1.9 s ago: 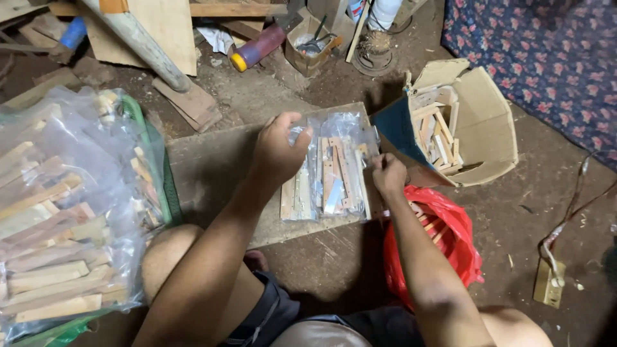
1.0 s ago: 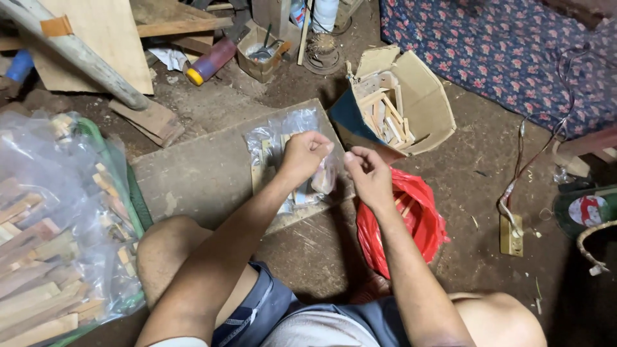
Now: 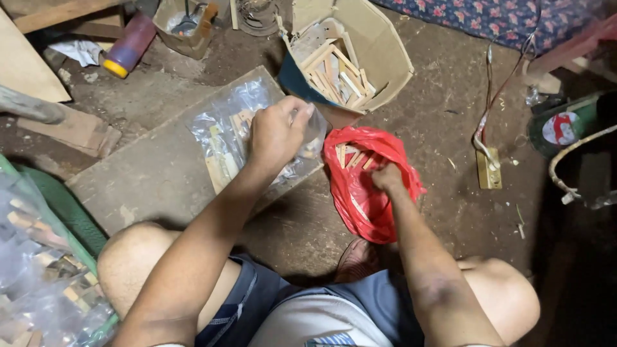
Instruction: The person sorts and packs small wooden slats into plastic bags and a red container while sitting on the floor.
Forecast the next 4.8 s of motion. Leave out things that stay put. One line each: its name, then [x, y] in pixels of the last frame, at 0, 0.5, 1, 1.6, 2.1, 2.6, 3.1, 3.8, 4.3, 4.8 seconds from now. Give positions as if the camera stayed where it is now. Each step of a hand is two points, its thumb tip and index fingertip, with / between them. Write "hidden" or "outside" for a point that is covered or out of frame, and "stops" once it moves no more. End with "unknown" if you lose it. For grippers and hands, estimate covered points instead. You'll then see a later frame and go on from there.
clear plastic bag of wooden slats: [309, 138] [307, 137] [309, 136] [313, 136] [314, 132] [311, 138] [313, 137] [310, 124] [316, 115] [312, 125]
small wooden slat: hidden hidden [378, 156] [314, 123] hidden hidden hidden hidden hidden hidden
small wooden slat: hidden hidden hidden hidden hidden [354, 188] [383, 149] [328, 104] hidden hidden
left hand: [308, 114]/[309, 114] [301, 115]/[301, 114] [302, 116]/[303, 114] [309, 107]/[310, 108] [306, 109]/[308, 110] [305, 114]/[307, 116] [308, 113]/[309, 113] [296, 98]/[298, 98] [307, 94]/[310, 94] [303, 102]/[298, 105]
right hand: [368, 172]/[372, 174] [370, 160]/[382, 166] [374, 162]/[383, 168] [328, 125]/[326, 112] [359, 141]/[357, 140] [361, 188]/[363, 184] [377, 140]/[378, 152] [333, 103]/[334, 92] [343, 89]/[343, 103] [353, 75]/[358, 74]

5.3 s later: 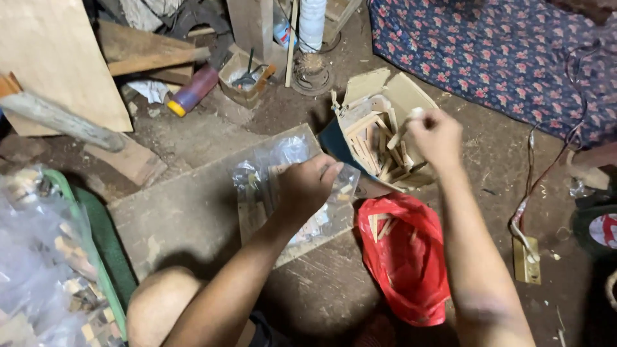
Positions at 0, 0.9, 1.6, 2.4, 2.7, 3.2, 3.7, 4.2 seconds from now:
clear plastic bag of wooden slats: [340, 187] [341, 195] [335, 184] [313, 203] [336, 183] [246, 146] [178, 172] outside
left hand: [338, 168]/[335, 170] [338, 174]/[336, 178] [327, 164]/[324, 170] [318, 189]/[308, 153] [339, 240]/[329, 218] [256, 187]/[241, 162] [139, 173]/[112, 133] outside
right hand: [413, 123]/[415, 124] [400, 122]/[402, 121] [414, 138]/[413, 132] [343, 202]/[348, 194] [372, 151]/[382, 130] [276, 203]/[278, 186] [242, 189]/[230, 188] outside

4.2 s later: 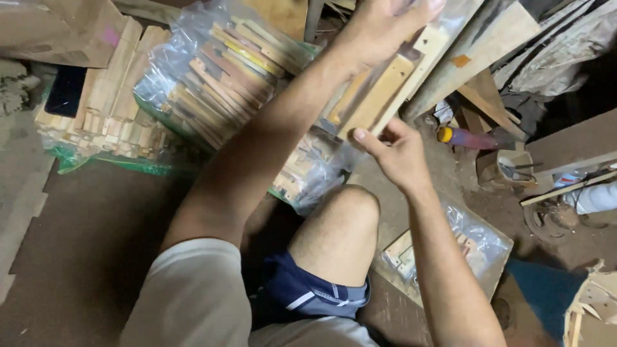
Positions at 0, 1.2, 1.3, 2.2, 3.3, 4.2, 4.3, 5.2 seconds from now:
clear plastic bag of wooden slats: [390, 82] [300, 161] [304, 158] hidden hidden hidden hidden hidden
clear plastic bag of wooden slats: [470, 251] [470, 251] [470, 251] [443, 270] [499, 269] [518, 319] [522, 326] outside
left hand: [434, 14]/[437, 14] [325, 175]/[311, 126] [327, 173]/[308, 125] [479, 235]/[476, 209] [513, 240]/[494, 237] [524, 311]/[517, 308] [526, 305]/[514, 306] [531, 324]/[526, 322]
right hand: [361, 139]/[363, 130] [327, 185]/[327, 174] [332, 182]/[334, 168] [440, 283]/[445, 295] [481, 307]/[480, 301] [529, 325]/[531, 312] [532, 332]/[537, 318] outside

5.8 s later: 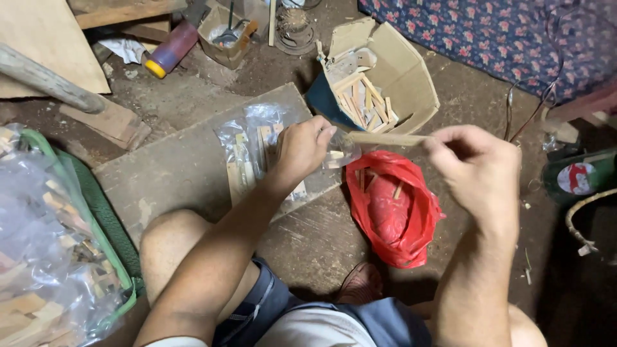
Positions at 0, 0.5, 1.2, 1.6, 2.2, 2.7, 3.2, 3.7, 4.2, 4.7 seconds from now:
clear plastic bag of wooden slats: [337, 152] [334, 154] [334, 151] [333, 147] [346, 140] [344, 135] [333, 137] [343, 134] [341, 132] [338, 131]
small wooden slat: hidden hidden [391, 167] [340, 139] hidden hidden hidden hidden hidden hidden
small wooden slat: hidden hidden hidden hidden hidden [364, 98] [340, 122] hidden hidden hidden
small wooden slat: hidden hidden hidden hidden hidden hidden hidden hidden [357, 99] [344, 119]
left hand: [330, 130]/[327, 133] [326, 128]/[326, 129] [327, 128]/[327, 129] [331, 123]/[331, 125] [343, 118]/[342, 121] [332, 118]/[330, 119] [328, 113]/[326, 118] [330, 115]/[329, 124] [329, 117]/[328, 121] [327, 111]/[324, 118]
right hand: [430, 146]/[432, 141] [397, 148]/[396, 159] [417, 167]/[421, 169] [350, 144]/[350, 139] [372, 96]/[374, 94] [360, 104]/[366, 104] [356, 125]/[351, 112] [389, 69]/[391, 73] [358, 103]/[360, 102] [355, 124]/[355, 112]

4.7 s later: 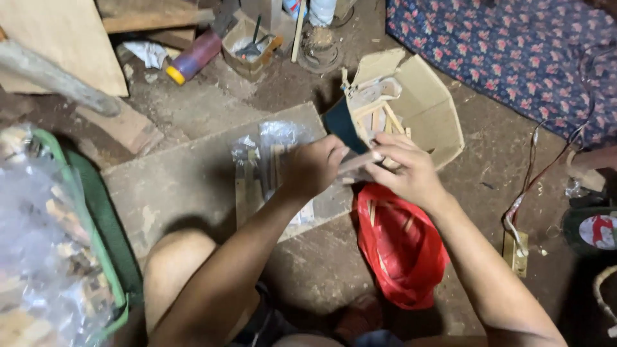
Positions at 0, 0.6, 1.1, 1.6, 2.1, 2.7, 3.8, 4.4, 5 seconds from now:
clear plastic bag of wooden slats: [350, 172] [349, 167] [348, 164] [343, 170] [339, 129] [247, 117] outside outside hidden
left hand: [341, 150]/[337, 156] [346, 153]/[347, 156] [345, 152]/[347, 154] [345, 146]/[347, 143] [342, 164]/[337, 139] [229, 106]/[202, 64] outside outside [47, 114]/[3, 94]
right hand: [369, 168]/[371, 156] [352, 172]/[353, 164] [339, 172]/[347, 176] [367, 167]/[356, 163] [401, 98]/[424, 40] [289, 164]/[282, 146] outside outside [304, 140]/[304, 143]

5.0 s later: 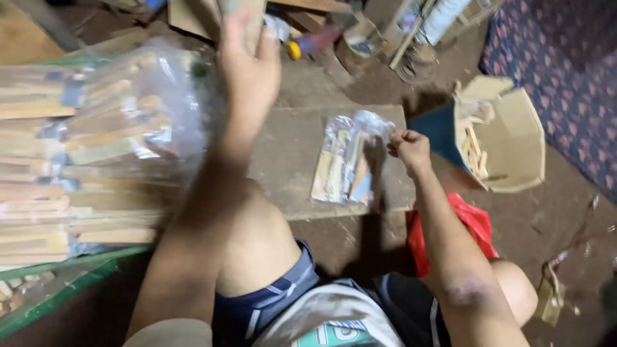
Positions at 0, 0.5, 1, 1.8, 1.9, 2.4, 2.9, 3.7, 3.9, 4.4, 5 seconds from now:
clear plastic bag of wooden slats: [366, 162] [368, 165] [362, 165] [395, 140] [408, 142] [419, 175] [415, 178] [420, 191] [431, 196] [425, 192] [431, 185]
small wooden slat: hidden hidden hidden hidden hidden hidden hidden hidden hidden [413, 242] [453, 223]
left hand: [266, 40]/[250, 16] [369, 121]/[361, 109] [369, 130]/[359, 121] [404, 145]/[391, 143] [406, 150]/[391, 147] [436, 161]/[414, 147] [409, 163]/[405, 165] [416, 175]/[414, 173] [433, 177]/[433, 177] [421, 179]/[421, 167] [425, 165]/[423, 168]
right hand: [391, 137]/[390, 140] [372, 168]/[377, 175] [379, 175]/[377, 180] [442, 150]/[435, 155] [439, 135]/[427, 151] [429, 168]/[428, 181] [436, 185]/[432, 190] [471, 197]/[460, 203] [444, 240]/[442, 245] [409, 244]/[404, 242] [470, 237]/[467, 239]

